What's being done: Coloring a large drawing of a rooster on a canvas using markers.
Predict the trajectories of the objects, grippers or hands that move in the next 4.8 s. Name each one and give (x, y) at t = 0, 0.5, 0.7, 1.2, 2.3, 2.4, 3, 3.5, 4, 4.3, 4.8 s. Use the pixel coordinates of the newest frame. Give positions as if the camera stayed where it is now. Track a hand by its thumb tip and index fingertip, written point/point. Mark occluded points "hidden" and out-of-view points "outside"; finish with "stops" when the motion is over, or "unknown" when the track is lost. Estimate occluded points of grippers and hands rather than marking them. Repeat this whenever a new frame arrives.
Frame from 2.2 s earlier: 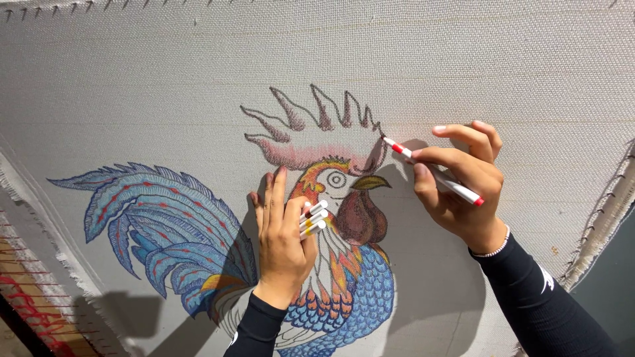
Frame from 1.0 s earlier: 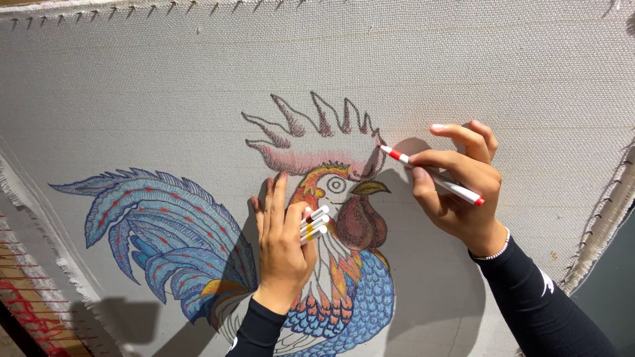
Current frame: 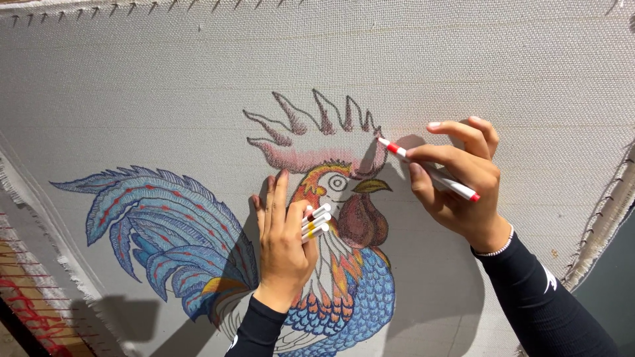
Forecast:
white marker with red band: (429, 169) (428, 174) (429, 177) (427, 165) (423, 145) (425, 148) (422, 144) (426, 152) (422, 158) (418, 166) (423, 166)
right hand: (413, 168)/(412, 161) (412, 170)/(409, 161) (414, 170)/(412, 164) (410, 160)/(410, 153) (405, 144)/(405, 135) (407, 144)/(406, 135) (405, 144)/(404, 136) (410, 151)/(406, 146) (404, 159)/(401, 152) (401, 160)/(400, 154) (406, 162)/(404, 155)

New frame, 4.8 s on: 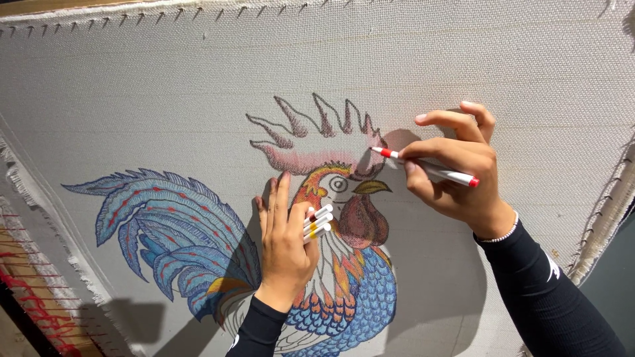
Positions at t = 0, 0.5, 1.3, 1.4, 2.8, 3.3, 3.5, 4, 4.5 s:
white marker with red band: (425, 166) (428, 162) (424, 173) (426, 169) (412, 120) (405, 118) (406, 115) stops
right hand: (408, 162)/(406, 155) (411, 160)/(409, 155) (410, 168)/(407, 164) (410, 168)/(407, 163) (395, 129)/(389, 115) (385, 126)/(382, 112) (386, 124)/(383, 111) (384, 124)/(381, 109) (381, 125)/(380, 110)

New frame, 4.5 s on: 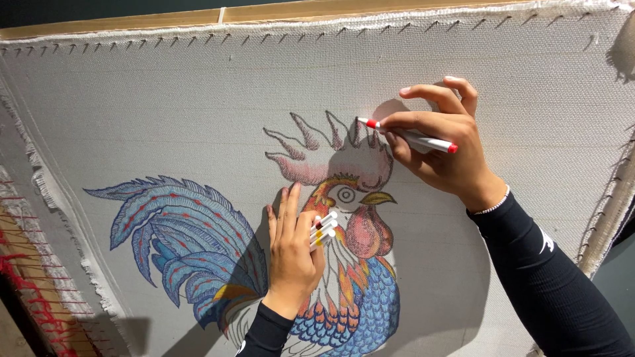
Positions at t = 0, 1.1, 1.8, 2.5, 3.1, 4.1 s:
white marker with red band: (407, 134) (418, 144) (412, 152) (411, 158) (411, 160) (405, 157)
right hand: (387, 146)/(386, 132) (398, 146)/(395, 139) (395, 155)/(391, 147) (393, 161)/(390, 150) (393, 163)/(390, 155) (383, 165)/(384, 153)

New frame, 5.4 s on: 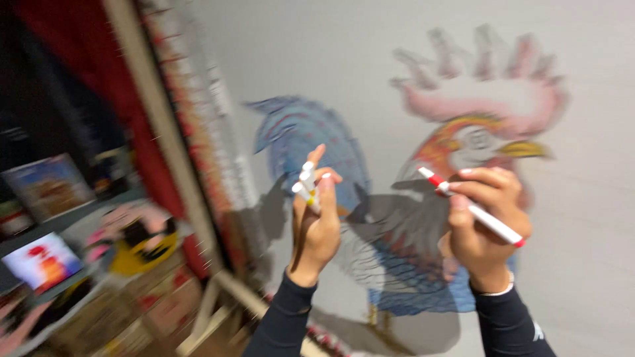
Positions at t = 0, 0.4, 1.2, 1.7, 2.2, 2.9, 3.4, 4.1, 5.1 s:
white marker with red band: (471, 206) (438, 187) (448, 180) (477, 173) (600, 234) (582, 198) (435, 150) (399, 157) (441, 158)
bunch of white markers: (308, 188) (271, 190) (274, 220) (311, 219) (354, 216) (359, 198) (281, 183) (240, 194) (283, 180)
left hand: (327, 179)/(327, 161) (289, 177)/(304, 177) (291, 207)/(308, 207) (326, 209)/(341, 212) (376, 206)/(389, 208) (380, 188)/(393, 193) (293, 163)/(306, 158) (251, 177)/(269, 171) (299, 168)/(314, 169)
right hand: (457, 196)/(456, 185) (427, 176)/(424, 171) (464, 195)/(450, 190) (490, 205)/(475, 200) (583, 219)/(595, 206) (563, 184)/(571, 171) (420, 153)/(424, 134) (388, 164)/(388, 148) (425, 154)/(428, 141)

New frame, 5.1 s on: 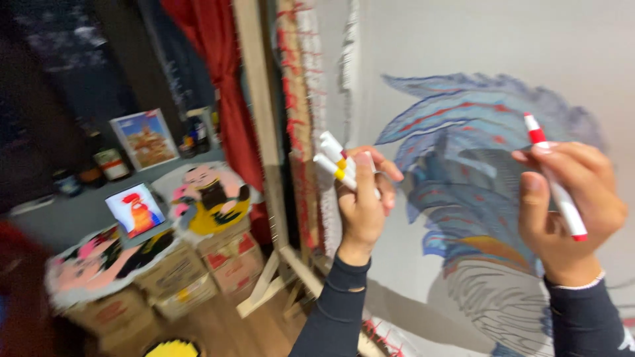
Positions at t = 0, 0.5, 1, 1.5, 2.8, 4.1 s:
white marker with red band: (555, 177) outside outside outside outside outside
bunch of white markers: (340, 166) (403, 173) (535, 173) (551, 187) (576, 197) (578, 198)
left hand: (362, 156)/(377, 159) (431, 160)/(444, 170) (582, 171)/(580, 184) (591, 178)/(586, 181) (584, 198)/(588, 189) (586, 199)/(589, 189)
right hand: (532, 168)/(540, 151) outside outside outside outside outside

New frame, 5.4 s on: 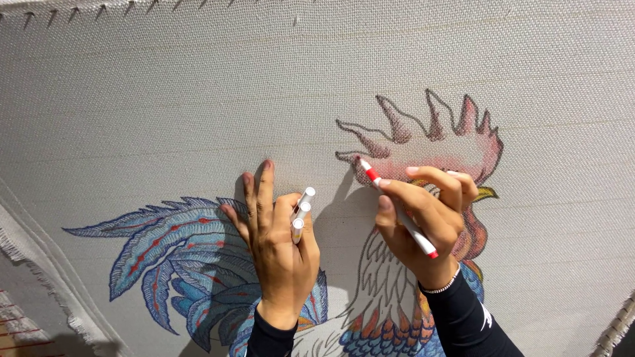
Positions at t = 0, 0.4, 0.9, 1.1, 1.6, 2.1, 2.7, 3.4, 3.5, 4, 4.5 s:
white marker with red band: (398, 207) (399, 207) (401, 210) (402, 211) (389, 206) (389, 207) (399, 208) (410, 213) (406, 214) (417, 213) (421, 214)
right hand: (382, 196)/(384, 185) (383, 196)/(385, 185) (386, 198)/(388, 187) (387, 198)/(390, 188) (370, 195)/(375, 185) (368, 195)/(371, 184) (382, 196)/(384, 187) (396, 201)/(397, 192) (397, 201)/(398, 191) (400, 200)/(401, 191) (409, 200)/(410, 190)

